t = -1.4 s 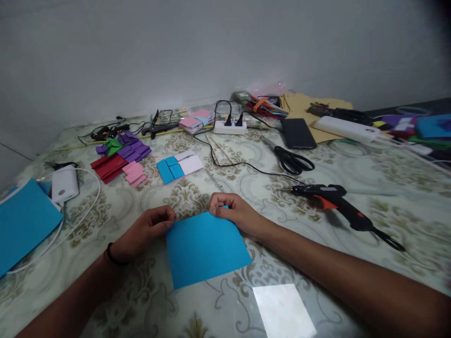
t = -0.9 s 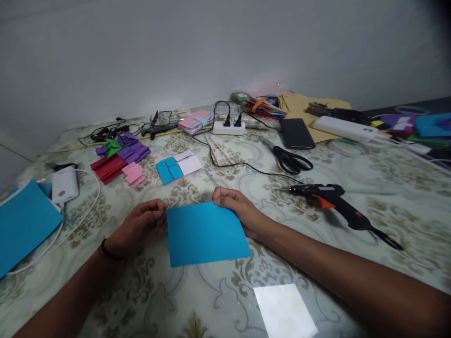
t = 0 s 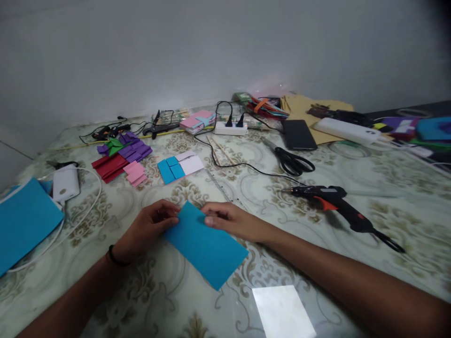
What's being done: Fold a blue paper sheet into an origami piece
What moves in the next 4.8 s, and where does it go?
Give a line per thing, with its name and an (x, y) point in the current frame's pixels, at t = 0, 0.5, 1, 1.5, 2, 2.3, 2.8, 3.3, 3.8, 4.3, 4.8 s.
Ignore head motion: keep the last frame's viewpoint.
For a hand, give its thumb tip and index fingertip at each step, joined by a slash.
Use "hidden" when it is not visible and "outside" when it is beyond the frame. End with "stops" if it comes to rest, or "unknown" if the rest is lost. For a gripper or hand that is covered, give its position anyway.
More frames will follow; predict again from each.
blue paper sheet: (206, 246) (203, 239) (206, 231) (206, 231) (207, 230) (208, 230) (208, 229) (211, 230) (207, 244) (192, 271) (189, 245)
left hand: (182, 219)/(179, 213) (181, 219)/(177, 213) (182, 223)/(174, 225) (182, 221)/(180, 208) (183, 221)/(182, 203) (181, 225)/(182, 198) (183, 228)/(182, 200) (183, 227)/(184, 205) (183, 222)/(175, 228) (185, 232)/(186, 231) (164, 207)/(161, 206)
right hand: (203, 221)/(202, 225) (201, 215)/(212, 219) (206, 204)/(210, 210) (204, 204)/(209, 210) (204, 205)/(207, 211) (206, 202)/(207, 208) (205, 203)/(203, 207) (205, 203)/(203, 207) (212, 193)/(198, 215) (206, 246)/(186, 210) (199, 214)/(204, 219)

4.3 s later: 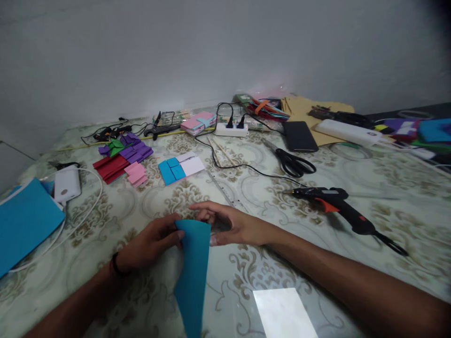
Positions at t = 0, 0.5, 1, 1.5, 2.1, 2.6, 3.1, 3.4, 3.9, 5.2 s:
blue paper sheet: (193, 272) (190, 246) (199, 256) (198, 262) (198, 263) (202, 257) (204, 259) (205, 257) (206, 257) (210, 257)
left hand: (186, 233)/(187, 232) (165, 209)/(162, 207) (178, 227)/(190, 213) (177, 230)/(195, 218) (177, 231)/(196, 218) (181, 223)/(190, 210) (186, 228)/(197, 209) (187, 226)/(197, 207) (187, 227)/(197, 207) (183, 246)/(196, 223)
right hand: (207, 247)/(187, 212) (200, 216)/(205, 220) (205, 216)/(200, 209) (207, 224)/(200, 215) (207, 223)/(202, 216) (205, 216)/(201, 208) (214, 221)/(210, 216) (222, 223)/(221, 219) (224, 230)/(224, 218) (227, 254)/(221, 233)

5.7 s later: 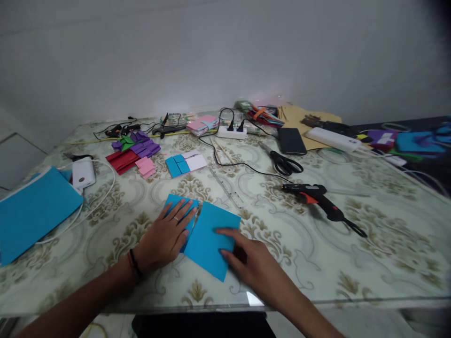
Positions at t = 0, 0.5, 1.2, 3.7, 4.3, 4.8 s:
blue paper sheet: (211, 238) (215, 242) (237, 234) (196, 205) (195, 196) (195, 200)
blue paper half sheet: (178, 218) (178, 218) (179, 224) (142, 203) stops
left hand: (187, 230)/(197, 211) (188, 230)/(198, 211) (191, 263)/(192, 220) (182, 199)/(185, 193) (186, 202)/(189, 201) (185, 203)/(189, 192)
right hand: (223, 248)/(214, 233) (226, 252)/(221, 246) (245, 243)/(242, 236) (200, 212)/(192, 205) (203, 202)/(205, 215) (200, 200)/(205, 215)

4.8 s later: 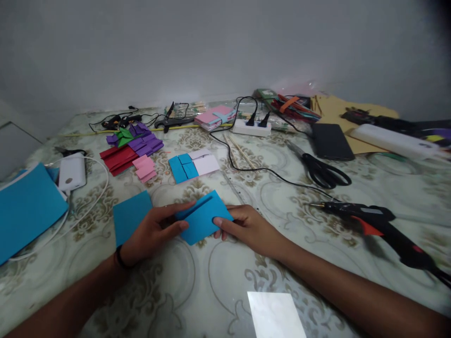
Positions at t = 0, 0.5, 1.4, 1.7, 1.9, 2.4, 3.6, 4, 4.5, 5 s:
blue paper sheet: (203, 218) (206, 218) (205, 221) (205, 223) (204, 223) (204, 232) (205, 236) (205, 235) (203, 235) (199, 227)
left hand: (190, 222)/(195, 204) (191, 224)/(195, 207) (191, 222)/(194, 205) (191, 222)/(196, 206) (190, 223)/(197, 207) (191, 225)/(203, 214) (192, 227)/(202, 218) (192, 226)/(203, 218) (192, 227)/(203, 216) (188, 219)/(197, 209)
right hand: (211, 221)/(215, 238) (212, 218)/(219, 234) (211, 219)/(207, 194) (211, 221)/(206, 200) (210, 220)/(205, 201) (211, 222)/(203, 208) (212, 223)/(205, 214) (212, 225)/(204, 216) (211, 225)/(204, 215) (209, 219)/(217, 231)

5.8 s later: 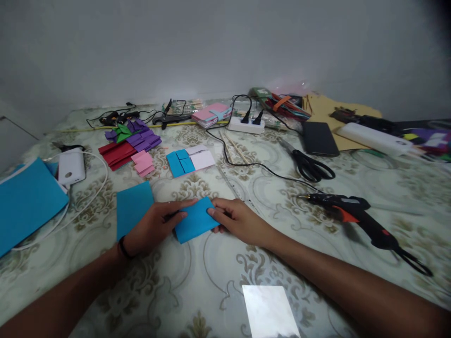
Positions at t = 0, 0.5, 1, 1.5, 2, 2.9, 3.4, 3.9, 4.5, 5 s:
blue paper sheet: (195, 220) (193, 211) (194, 209) (195, 210) (197, 210) (199, 207) (200, 209) (201, 210) stops
left hand: (189, 212)/(198, 200) (185, 207)/(191, 194) (183, 205)/(189, 192) (182, 208)/(191, 192) (184, 209)/(191, 194) (187, 210)/(190, 189) (186, 210)/(191, 191) (188, 212)/(193, 191) (189, 214)/(194, 194) (189, 215)/(196, 194)
right hand: (205, 209)/(214, 223) (205, 206)/(210, 226) (207, 203)/(211, 227) (207, 208)/(211, 231) (206, 210)/(210, 235) (205, 208)/(210, 232) (204, 209)/(210, 235) (205, 211)/(209, 237) (201, 219)/(208, 240) (201, 221)/(211, 242)

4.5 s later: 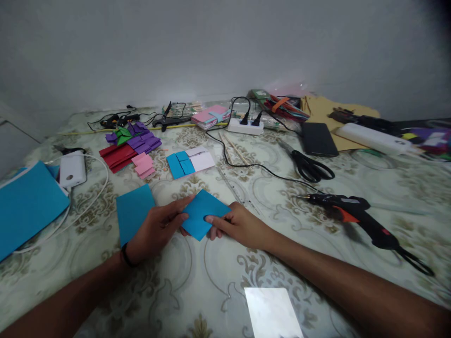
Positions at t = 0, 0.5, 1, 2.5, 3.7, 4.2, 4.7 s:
blue paper sheet: (203, 214) (204, 214) (205, 215) (205, 205) (196, 208) (197, 213) (199, 220)
left hand: (189, 216)/(194, 196) (189, 217)/(196, 196) (189, 218)/(196, 199) (189, 216)/(192, 192) (191, 217)/(185, 231) (191, 219)/(186, 238) (191, 217)/(186, 238)
right hand: (202, 221)/(209, 242) (201, 223)/(212, 244) (202, 228)/(211, 243) (201, 227)/(212, 246) (205, 214)/(210, 233) (205, 213)/(212, 229) (203, 216)/(218, 230)

